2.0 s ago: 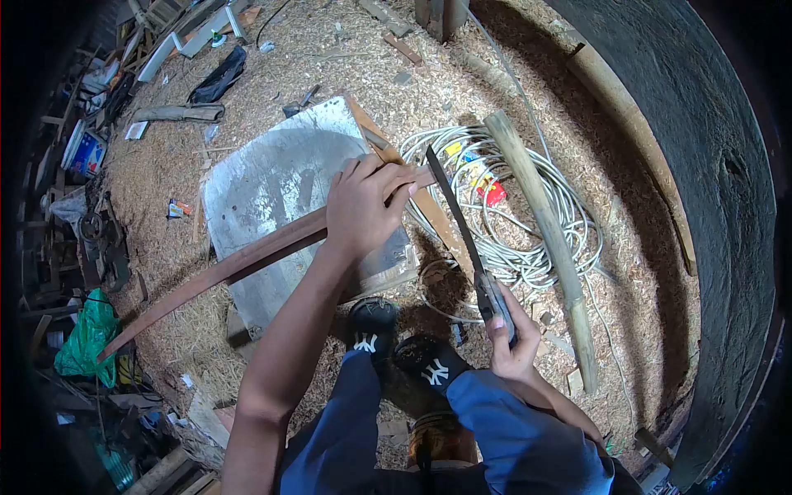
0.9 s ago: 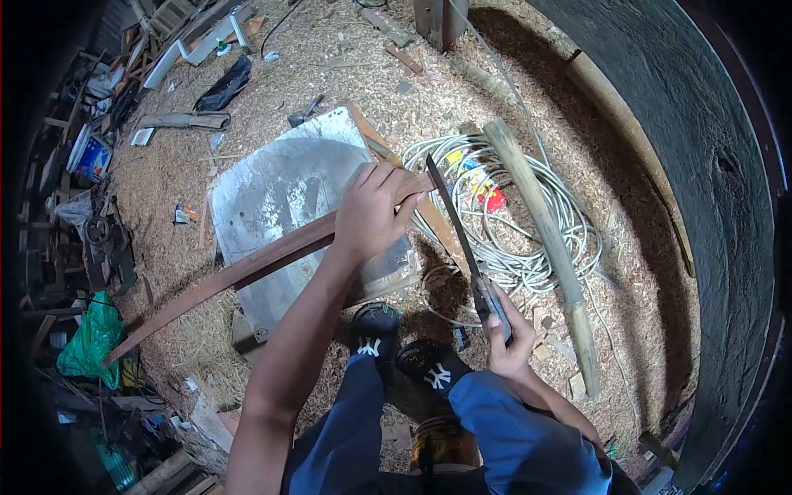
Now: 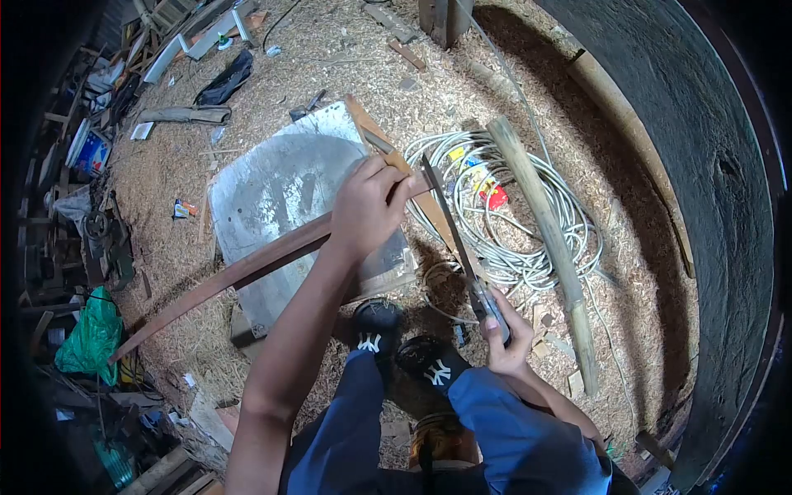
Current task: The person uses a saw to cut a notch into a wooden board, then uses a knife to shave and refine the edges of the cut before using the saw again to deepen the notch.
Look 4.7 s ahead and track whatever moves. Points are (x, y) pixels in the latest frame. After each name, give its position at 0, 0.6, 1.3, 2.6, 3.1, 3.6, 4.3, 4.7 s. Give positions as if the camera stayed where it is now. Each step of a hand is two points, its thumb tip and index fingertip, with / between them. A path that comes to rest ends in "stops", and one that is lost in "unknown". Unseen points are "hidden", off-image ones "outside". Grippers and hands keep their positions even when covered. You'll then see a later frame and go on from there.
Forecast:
hand saw with dark handle: (465, 256) (464, 265) (470, 261) (461, 261) (463, 265) (469, 267) (454, 221) (460, 241)
left hand: (415, 184)/(410, 176) (403, 163)/(394, 175) (406, 157)/(396, 162) (406, 164)/(396, 173) (405, 166)/(398, 173) (404, 166)/(393, 175) (403, 163)/(392, 173) (408, 162)/(398, 171)
right hand: (489, 317)/(490, 287) (488, 323)/(489, 295) (491, 313)/(492, 288) (492, 314)/(486, 286) (496, 316)/(490, 289) (498, 314)/(491, 289) (480, 280)/(477, 253) (492, 289)/(483, 264)

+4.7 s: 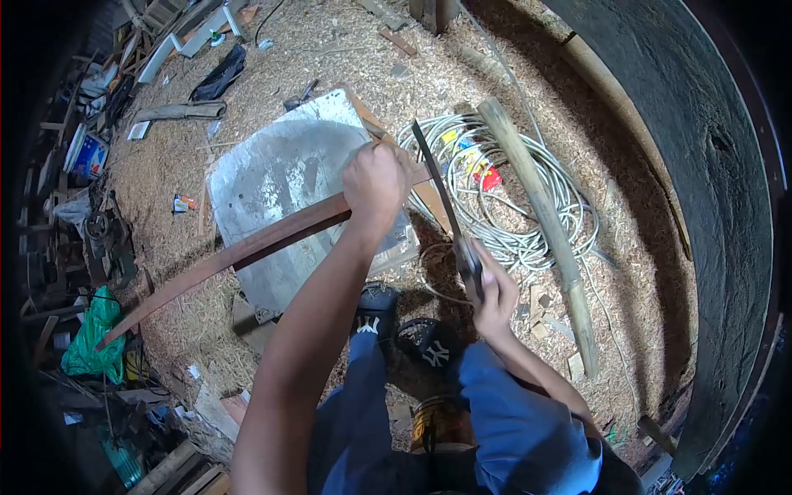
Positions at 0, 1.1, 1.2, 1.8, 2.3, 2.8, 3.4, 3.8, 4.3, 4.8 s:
long reddish wooden board: (260, 241) (263, 243) (264, 244) (264, 245) (263, 245) (265, 247) (266, 242) (268, 244) (273, 231) (272, 245)
hand saw with dark handle: (453, 218) (444, 193) (452, 219) (464, 248) (461, 242) (457, 232) (465, 249) (442, 187) (441, 188) (469, 244)
left hand: (400, 144)/(391, 153) (398, 147)/(389, 153) (397, 145)/(387, 154) (395, 144)/(384, 157) (394, 145)/(384, 156) (395, 143)/(387, 156) (395, 144)/(385, 157) (405, 149)/(395, 149) (419, 184)/(421, 174) (416, 178)/(416, 170)
right hand: (486, 265)/(476, 241) (488, 245)/(469, 220) (500, 271)/(482, 239) (500, 295)/(484, 271) (497, 287)/(482, 265) (491, 279)/(476, 255) (481, 294)/(484, 270) (460, 229)/(463, 209) (462, 238)/(464, 216) (488, 299)/(486, 277)

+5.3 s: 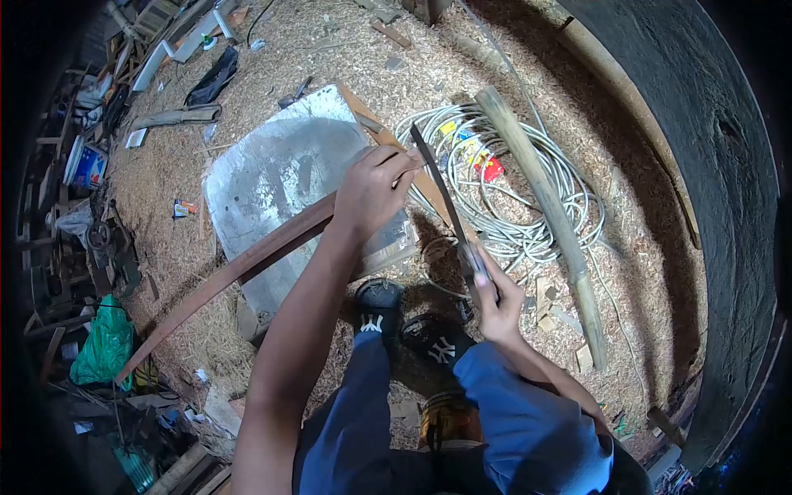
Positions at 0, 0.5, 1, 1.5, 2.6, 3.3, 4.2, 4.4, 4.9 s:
hand saw with dark handle: (457, 224) (452, 209) (454, 216) (450, 211) (459, 233) (458, 234) (465, 237) (451, 202) (455, 212)
right hand: (480, 272)/(479, 247) (474, 258)/(474, 233) (479, 265)/(480, 239) (479, 262)/(474, 234) (500, 280)/(484, 252) (498, 279)/(483, 252) (499, 278)/(487, 252) (487, 244)/(476, 220) (490, 253)/(481, 227)

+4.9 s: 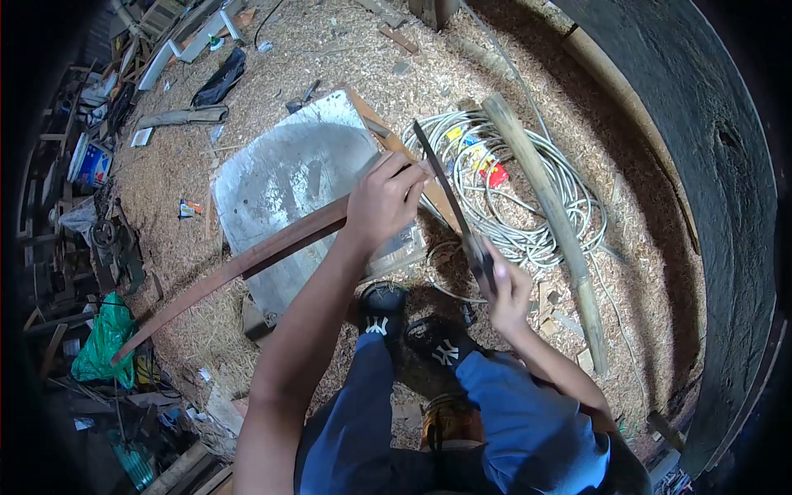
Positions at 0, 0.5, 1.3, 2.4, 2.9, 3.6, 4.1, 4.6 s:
hand saw with dark handle: (462, 219) (463, 225) (463, 232) (474, 249) (470, 245) (467, 244) (469, 237) (463, 229)
right hand: (495, 259)/(486, 233) (497, 267)/(487, 242) (495, 278)/(489, 254) (493, 292)/(493, 267) (491, 285)/(491, 261) (489, 289)/(489, 265) (490, 281)/(489, 258) (486, 272)/(486, 248)

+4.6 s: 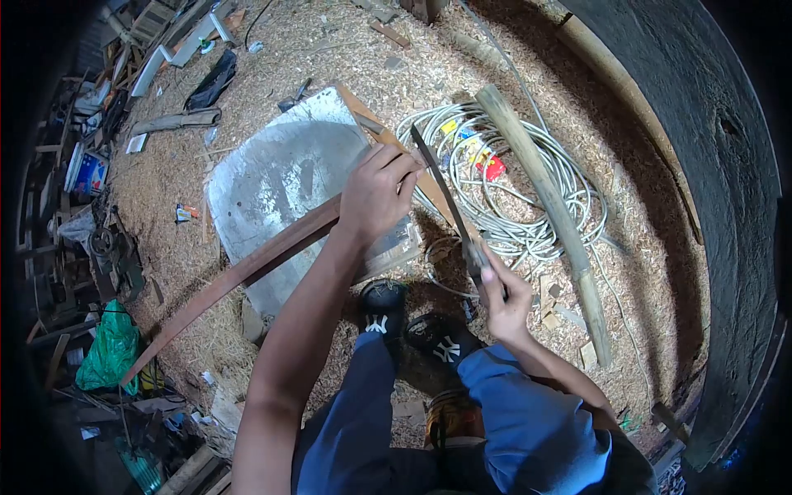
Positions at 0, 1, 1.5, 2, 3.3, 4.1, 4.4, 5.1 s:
hand saw with dark handle: (460, 224) (468, 244) (466, 239) (468, 239) (449, 197) (469, 245) (451, 200) (469, 245)
right hand: (485, 267)/(485, 243) (516, 289)/(493, 263) (513, 290)/(493, 259) (511, 286)/(494, 260) (469, 249)/(472, 222) (492, 287)/(489, 262) (494, 238)/(475, 212) (515, 291)/(491, 263)

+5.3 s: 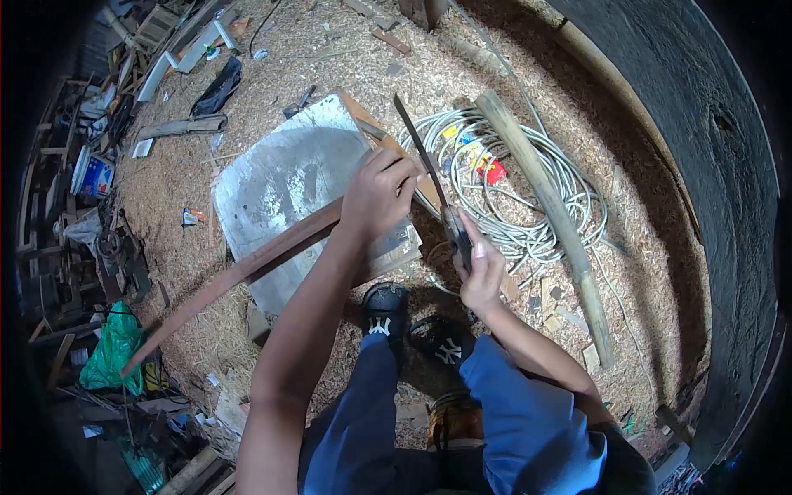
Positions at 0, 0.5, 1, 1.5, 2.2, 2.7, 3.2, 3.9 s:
hand saw with dark handle: (439, 189) (441, 183) (445, 193) (445, 192) (451, 208) (447, 201) (448, 203) (469, 245)
right hand: (479, 238)/(462, 210) (487, 222)/(465, 201) (487, 236)/(470, 212) (488, 232)/(470, 208) (492, 250)/(473, 224) (492, 241)/(470, 218) (495, 246)/(472, 221) (516, 287)/(491, 262)

